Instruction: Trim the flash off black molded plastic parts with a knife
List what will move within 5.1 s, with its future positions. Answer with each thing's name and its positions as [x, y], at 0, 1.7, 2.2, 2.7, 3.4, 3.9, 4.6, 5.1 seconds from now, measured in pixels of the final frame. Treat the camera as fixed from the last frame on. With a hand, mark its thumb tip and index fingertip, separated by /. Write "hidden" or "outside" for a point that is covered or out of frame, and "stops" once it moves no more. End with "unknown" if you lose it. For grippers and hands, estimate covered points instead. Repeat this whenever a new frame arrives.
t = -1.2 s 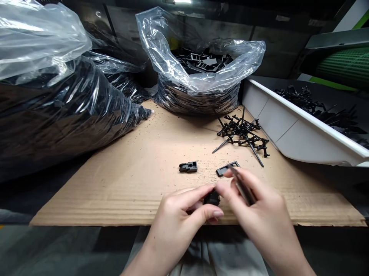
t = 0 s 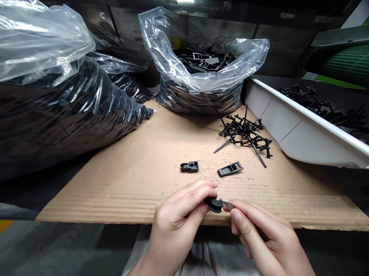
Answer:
small trimming knife: [229, 206] hidden hidden hidden [218, 204] [223, 229] [223, 198] [222, 203]
chunky black plastic latch body: [190, 166] [189, 169] [206, 201] [206, 200] [206, 204] [207, 202] [206, 195] [209, 200]
left hand: [203, 201]/[221, 196] [193, 168]/[190, 166] [205, 209]/[213, 194] [207, 206]/[216, 203] [198, 208]/[211, 195] [201, 205]/[215, 193] [207, 202]/[214, 190] [206, 203]/[219, 195]

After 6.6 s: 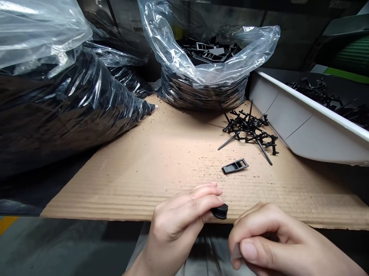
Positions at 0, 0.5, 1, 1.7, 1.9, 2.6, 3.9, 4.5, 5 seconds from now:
small trimming knife: [238, 251] [268, 174] [250, 205] [228, 190] [227, 196] [227, 197] [247, 194] [232, 195] [235, 183]
flat black plastic lever: [235, 166] [235, 166] [225, 196] [216, 196] [215, 194] [215, 196] [216, 185] [219, 187] [221, 196]
right hand: [235, 241]/[233, 266] [259, 175]/[249, 164] [253, 203]/[236, 190] [238, 200]/[226, 190] [235, 205]/[225, 200] [236, 206]/[228, 208] [249, 213]/[237, 183] [238, 206]/[229, 194] [243, 197]/[235, 187]

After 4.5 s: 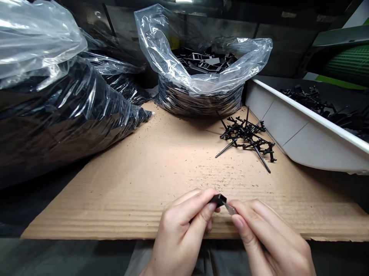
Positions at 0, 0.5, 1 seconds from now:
small trimming knife: [231, 209] [234, 195] [228, 215]
flat black plastic lever: [217, 201] [219, 210] [219, 207]
left hand: [213, 205]/[226, 209] [215, 209]/[226, 221] [215, 207]/[227, 217]
right hand: [237, 222]/[227, 209] [242, 211]/[234, 200] [234, 228]/[225, 219]

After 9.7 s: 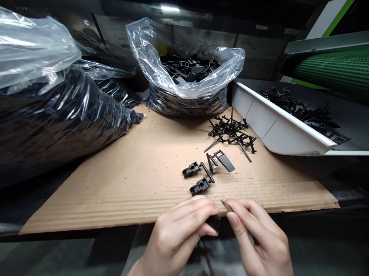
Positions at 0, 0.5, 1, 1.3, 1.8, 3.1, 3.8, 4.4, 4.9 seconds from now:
small trimming knife: [227, 207] [227, 220] [229, 214] [227, 213] [227, 212] [221, 155] [246, 168] [243, 151] [230, 174]
flat black plastic lever: [213, 223] [220, 218] [217, 215] [217, 214] [218, 213] hidden hidden hidden hidden
black plastic sprue runner: [209, 166] [209, 166] [209, 166] [209, 166] [209, 166] [209, 166] [211, 164] [219, 150] [225, 138]
left hand: [214, 226]/[223, 215] [212, 224]/[221, 210] [213, 219]/[224, 206] [214, 221]/[223, 208] [215, 216]/[223, 204] outside [192, 192]/[197, 183] [204, 198]/[211, 186] [204, 195]/[212, 184]
right hand: [230, 220]/[220, 205] [230, 224]/[230, 248] [233, 217]/[226, 230] [230, 219]/[227, 235] [231, 217]/[229, 235] [209, 163]/[208, 159] [216, 148]/[218, 156] [247, 159]/[234, 143] unknown

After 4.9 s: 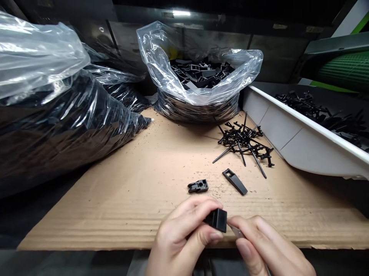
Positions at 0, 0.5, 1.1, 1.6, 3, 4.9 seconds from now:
small trimming knife: [248, 199] [231, 229] [234, 225] [249, 238] [233, 228] hidden
left hand: [217, 226]/[226, 211] [220, 232]/[233, 216] [215, 232]/[230, 214] [219, 227]/[233, 212] [220, 227]/[232, 225] [228, 232]/[223, 216]

